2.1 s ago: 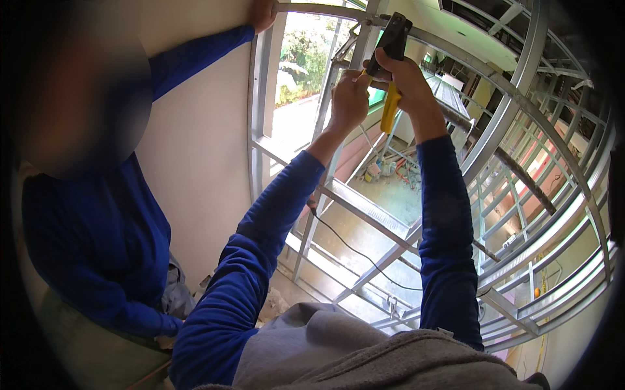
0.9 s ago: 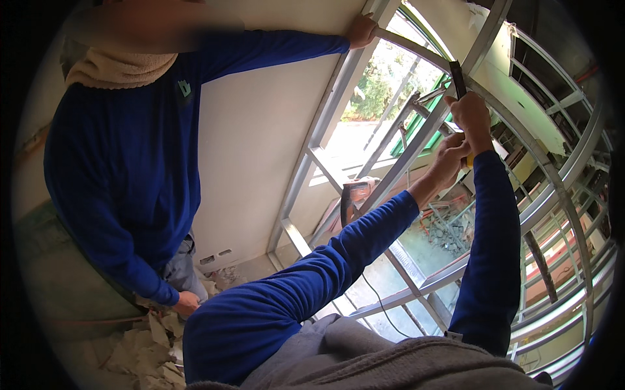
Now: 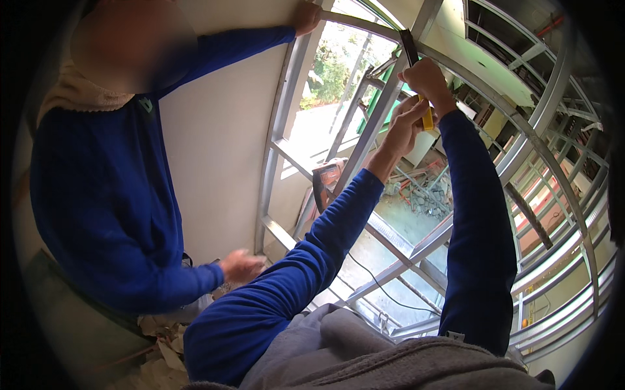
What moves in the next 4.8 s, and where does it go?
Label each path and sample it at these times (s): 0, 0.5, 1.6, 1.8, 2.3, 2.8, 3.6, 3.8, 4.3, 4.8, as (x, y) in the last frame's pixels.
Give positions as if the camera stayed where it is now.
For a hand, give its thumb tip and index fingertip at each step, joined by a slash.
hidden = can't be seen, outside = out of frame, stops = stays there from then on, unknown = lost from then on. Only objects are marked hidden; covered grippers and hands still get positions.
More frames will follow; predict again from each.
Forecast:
black hand riveter with yellow handles: (416, 78) (412, 83) (412, 81) (410, 75) (465, 223) (415, 312) (343, 359) (344, 360) (355, 352) (370, 345)
left hand: (422, 101)/(430, 99) (415, 101)/(420, 96) (415, 103)/(419, 99) (416, 104)/(410, 94) (366, 298)/(373, 279) (289, 316)/(288, 310) (284, 323)/(282, 318) (285, 324)/(284, 318) (293, 324)/(289, 320) (328, 324)/(324, 320)
right hand: (398, 74)/(414, 70) (399, 65)/(408, 66) (394, 78)/(408, 80) (392, 70)/(410, 74) (469, 217)/(456, 208) (402, 313)/(408, 306) (337, 365)/(341, 369) (338, 367)/(343, 371) (350, 362)/(354, 364) (375, 362)/(377, 361)

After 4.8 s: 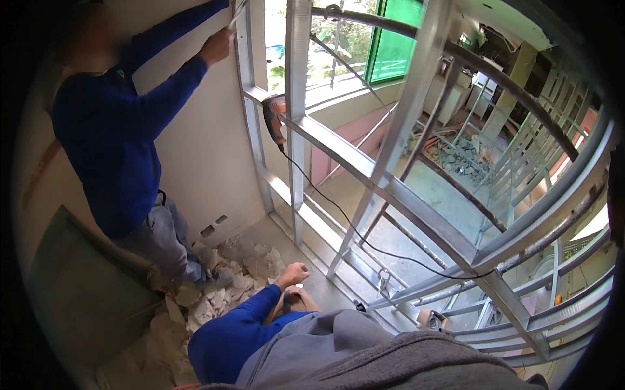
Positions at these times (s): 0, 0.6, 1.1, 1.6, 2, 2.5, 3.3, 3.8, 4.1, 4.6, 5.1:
black hand riveter with yellow handles: (360, 306) (393, 367) outside (382, 378) (391, 357) (402, 326) (328, 319) (330, 319) (336, 309) (343, 317) (337, 318)
left hand: (311, 275)/(309, 270) (399, 324)/(401, 320) (423, 322)/(420, 321) (426, 323)/(426, 319) (425, 323)/(422, 321) (368, 314)/(366, 317) (289, 297)/(293, 299) (303, 300)/(303, 296) (334, 336)/(327, 320) (334, 339)/(331, 334) (328, 340)/(329, 339)
right hand: (362, 328)/(367, 328) (386, 373)/(387, 377) outside outside (408, 362)/(410, 366) (400, 333)/(405, 334) (333, 319)/(337, 322) (335, 320)/(340, 324) (344, 307)/(348, 317) (348, 315)/(341, 312) (340, 326)/(329, 310)

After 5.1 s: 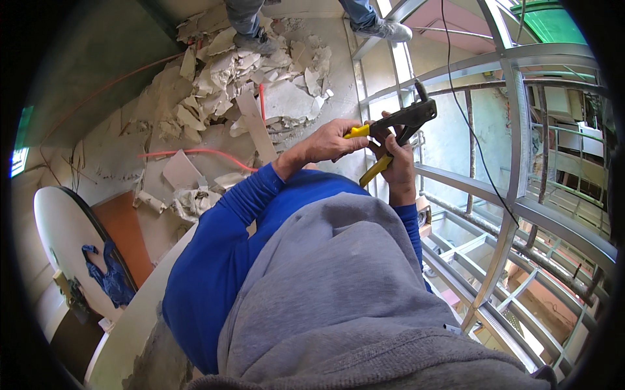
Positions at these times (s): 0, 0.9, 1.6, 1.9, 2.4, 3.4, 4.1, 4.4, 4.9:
black hand riveter with yellow handles: (393, 127) (390, 123) (393, 129) (394, 133) (392, 134) (390, 136) (391, 142) (387, 139) (387, 129)
right hand: (391, 135)/(385, 114) (386, 130)/(381, 115) (386, 136)/(382, 123) (386, 140)/(383, 127) (385, 140)/(382, 128) (385, 141)/(382, 130) (384, 146)/(376, 138) (382, 144)/(375, 135) (378, 143)/(372, 124)

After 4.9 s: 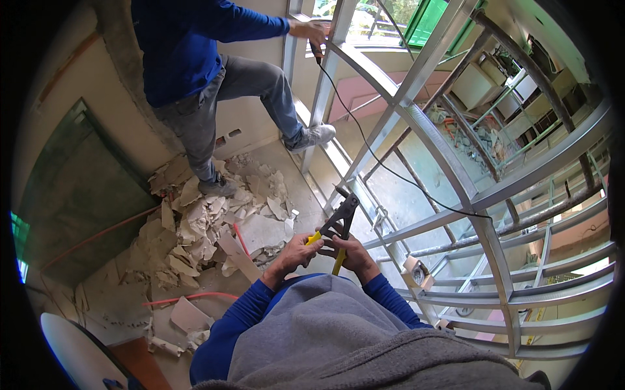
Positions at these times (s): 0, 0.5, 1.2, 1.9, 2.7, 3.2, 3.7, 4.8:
black hand riveter with yellow handles: (338, 222) (334, 219) (329, 205) (338, 168) (305, 166) (301, 169) (307, 168) (314, 161)
left hand: (323, 241)/(321, 247) (322, 238)/(319, 244) (318, 221)/(317, 228) (327, 187)/(322, 194) (302, 189)/(301, 189) (298, 193)/(297, 195) (304, 192)/(303, 194) (309, 185)/(307, 188)
right hand: (335, 236)/(326, 224) (333, 232)/(323, 222) (328, 215)/(318, 207) (335, 181)/(328, 172) (305, 180)/(295, 172) (300, 184)/(291, 175) (306, 183)/(297, 176) (312, 175)/(303, 169)

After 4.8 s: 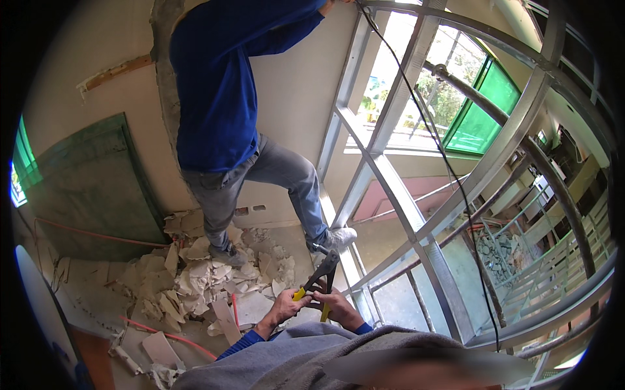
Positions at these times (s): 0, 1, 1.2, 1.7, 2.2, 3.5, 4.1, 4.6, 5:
black hand riveter with yellow handles: (321, 277) (300, 280) (297, 280) (336, 232) (368, 158) (354, 18) (354, 14) (358, 17) (354, 13)
left hand: (311, 298)/(308, 299) (293, 301)/(278, 290) (303, 297)/(283, 276) (337, 202)/(341, 206) (379, 157)/(380, 154) (357, 16)/(361, 18) (357, 9)/(361, 16) (370, 10)/(367, 16) (354, 8)/(352, 14)
right hand: (315, 292)/(309, 281) (298, 296)/(292, 284) (294, 296)/(290, 282) (332, 278)/(355, 229) (366, 194)/(381, 172) (363, 33)/(368, 28) (367, 33)/(371, 29) (353, 30)/(364, 34) (369, 28)/(370, 34)

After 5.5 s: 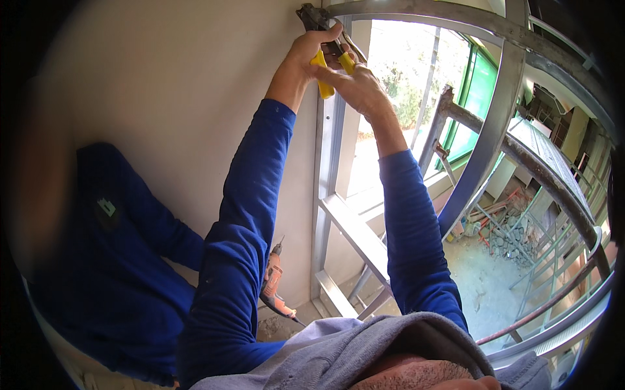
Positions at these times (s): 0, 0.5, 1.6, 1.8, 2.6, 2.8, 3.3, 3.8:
black hand riveter with yellow handles: (324, 43) (323, 45) (300, 49) (275, 81) outside hidden hidden hidden
left hand: (340, 24)/(341, 35) (343, 37)/(337, 44) (322, 34)/(318, 46) (298, 68)/(294, 81) unknown
right hand: (313, 70)/(348, 71) (342, 57)/(344, 68) (314, 88)/(325, 78) (303, 137)/(311, 104) outside unknown

